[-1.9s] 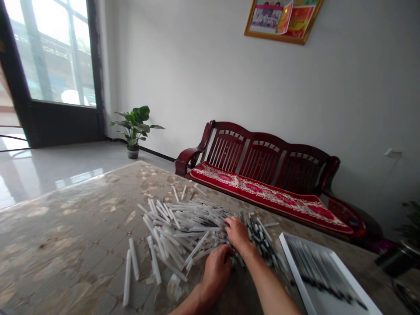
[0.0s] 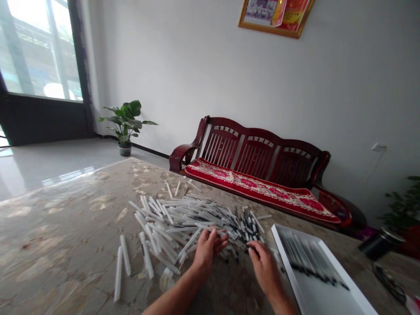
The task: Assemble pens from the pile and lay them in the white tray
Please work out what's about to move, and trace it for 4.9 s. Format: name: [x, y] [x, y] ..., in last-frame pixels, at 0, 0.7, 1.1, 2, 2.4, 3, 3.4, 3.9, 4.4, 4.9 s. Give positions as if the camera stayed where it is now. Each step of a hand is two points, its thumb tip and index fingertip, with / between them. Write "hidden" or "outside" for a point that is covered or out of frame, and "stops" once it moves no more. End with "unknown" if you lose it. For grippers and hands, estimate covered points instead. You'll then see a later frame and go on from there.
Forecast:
translucent pen barrel: [215, 234] [225, 239] [223, 238] [220, 233] [221, 235] [226, 238] [226, 238] [229, 242] [232, 243] [231, 244]
small black pen tip: hidden hidden hidden hidden [263, 254] [248, 247] [246, 247] [243, 248] hidden hidden
left hand: [218, 227]/[215, 231] [226, 234]/[223, 237] [229, 238]/[227, 240] [228, 233]/[223, 233] [228, 233]/[224, 233] [235, 240]/[230, 238] [235, 241]/[229, 239] [237, 244]/[232, 242] stops
right hand: [252, 247]/[246, 245] [241, 245]/[233, 243] [242, 229]/[237, 217] [270, 253]/[267, 251] [266, 255]/[260, 252] [252, 247]/[250, 243] [248, 248]/[246, 244] [245, 249]/[242, 246] [246, 249]/[241, 255] [245, 252]/[240, 254]

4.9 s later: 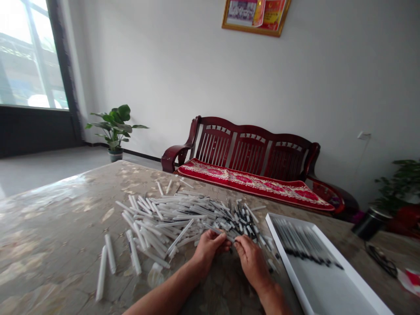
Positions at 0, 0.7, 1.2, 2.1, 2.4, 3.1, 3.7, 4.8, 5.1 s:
translucent pen barrel: [223, 234] [224, 234] [224, 234] [224, 235] [225, 235] [232, 251] [223, 234] stops
clear and black pen cap: hidden hidden hidden hidden hidden hidden [254, 246] [238, 237] [236, 236]
left hand: [229, 233]/[224, 235] [228, 232]/[224, 235] [229, 233]/[225, 235] [231, 234]/[227, 237] [232, 235]/[228, 238] [235, 242]/[236, 251] [228, 231]/[223, 232] stops
right hand: [237, 241]/[233, 244] [237, 238]/[235, 244] [239, 235]/[236, 245] [239, 233]/[235, 248] [239, 233]/[237, 248] [255, 238]/[248, 234] [258, 247]/[251, 244] [239, 238]/[237, 235] [238, 237]/[238, 235]

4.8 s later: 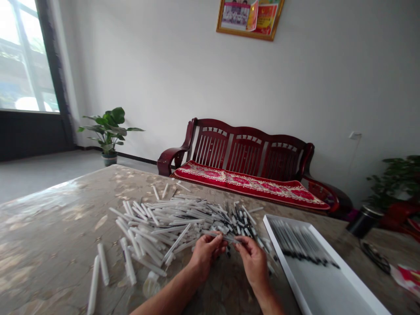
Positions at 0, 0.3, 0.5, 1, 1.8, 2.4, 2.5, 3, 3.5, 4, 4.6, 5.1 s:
translucent pen barrel: [220, 235] [222, 236] [222, 233] [221, 236] [301, 233] [300, 239] [302, 241] hidden hidden hidden hidden hidden
translucent pen barrel: hidden hidden hidden hidden hidden hidden hidden hidden hidden hidden [236, 230] [227, 239]
left hand: [225, 234]/[221, 236] [224, 235]/[221, 236] [226, 237]/[222, 237] [222, 234]/[220, 236] [229, 241]/[225, 240] [226, 239]/[222, 238] [226, 239]/[223, 239] [224, 249]/[225, 246] [216, 245]/[220, 241] [215, 246]/[221, 241] [215, 246]/[221, 241] [222, 240]/[224, 238]
right hand: [236, 242]/[235, 238] [235, 241]/[235, 239] [237, 242]/[237, 239] [232, 242]/[233, 236] [296, 217]/[295, 221] [294, 228]/[297, 235] [296, 228]/[297, 234] [236, 229]/[230, 226] [234, 220]/[231, 218] [235, 225]/[233, 223] [244, 241]/[240, 240] [237, 242]/[231, 240]

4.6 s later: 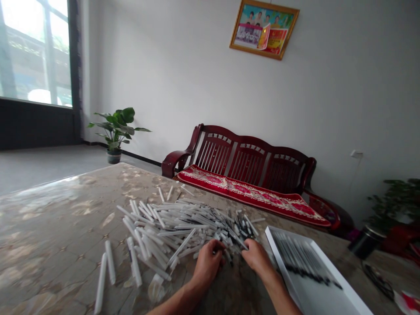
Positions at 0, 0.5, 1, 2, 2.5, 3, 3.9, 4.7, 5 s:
translucent pen barrel: [238, 240] [230, 248] [217, 230] [232, 250] [234, 254] [238, 255] [231, 250] [219, 243] [217, 243]
thin pen refill: hidden hidden [246, 253] [271, 251] [264, 251] [255, 254] hidden hidden hidden
left hand: [218, 254]/[224, 249] [225, 248]/[228, 246] [220, 236]/[221, 239] [227, 254]/[232, 253] [229, 257]/[235, 258] [231, 259]/[237, 261] [236, 254]/[237, 258] [222, 238]/[220, 243] [222, 239]/[221, 243]
right hand: [246, 251]/[242, 250] [240, 252]/[234, 249] [245, 250]/[237, 254] [257, 247]/[254, 243] [249, 250]/[245, 245] [247, 254]/[244, 241] [244, 256]/[241, 253] [262, 259]/[254, 255] [261, 264]/[255, 262]

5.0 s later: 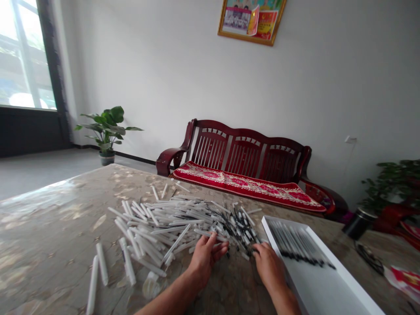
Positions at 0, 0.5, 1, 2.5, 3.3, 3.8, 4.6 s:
translucent pen barrel: [213, 236] [213, 236] [220, 240] [223, 242] stops
small black pen tip: [253, 249] [243, 246] [235, 246] [234, 246] hidden hidden hidden
left hand: [217, 232]/[216, 236] [219, 232]/[217, 237] [223, 234]/[220, 238] [225, 238]/[220, 240] [228, 241]/[224, 243] stops
right hand: [258, 253]/[252, 251] [243, 248]/[241, 245] [234, 247]/[236, 241] [235, 246]/[234, 241] [237, 246]/[232, 237] stops

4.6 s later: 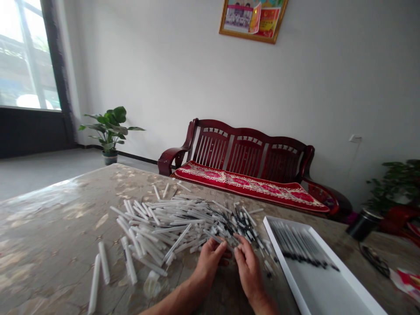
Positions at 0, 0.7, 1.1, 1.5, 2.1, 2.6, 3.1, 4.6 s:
translucent pen barrel: [224, 243] [224, 242] [225, 243] [225, 243] [223, 228] [231, 237] [232, 240] [248, 240]
clear and black pen cap: hidden hidden hidden hidden [247, 242] [248, 235] [244, 239] [229, 247]
left hand: [229, 241]/[225, 245] [230, 242]/[226, 246] [231, 243]/[226, 245] [229, 240]/[226, 244] [222, 242]/[226, 241] [221, 243]/[227, 236] [222, 244]/[228, 240] [228, 253]/[231, 245]
right hand: [237, 247]/[234, 236] [238, 243]/[230, 237] [238, 243]/[230, 238] [240, 240]/[232, 237] [248, 244]/[246, 241] [251, 241]/[246, 235] [250, 242]/[244, 236] [254, 236]/[250, 235]

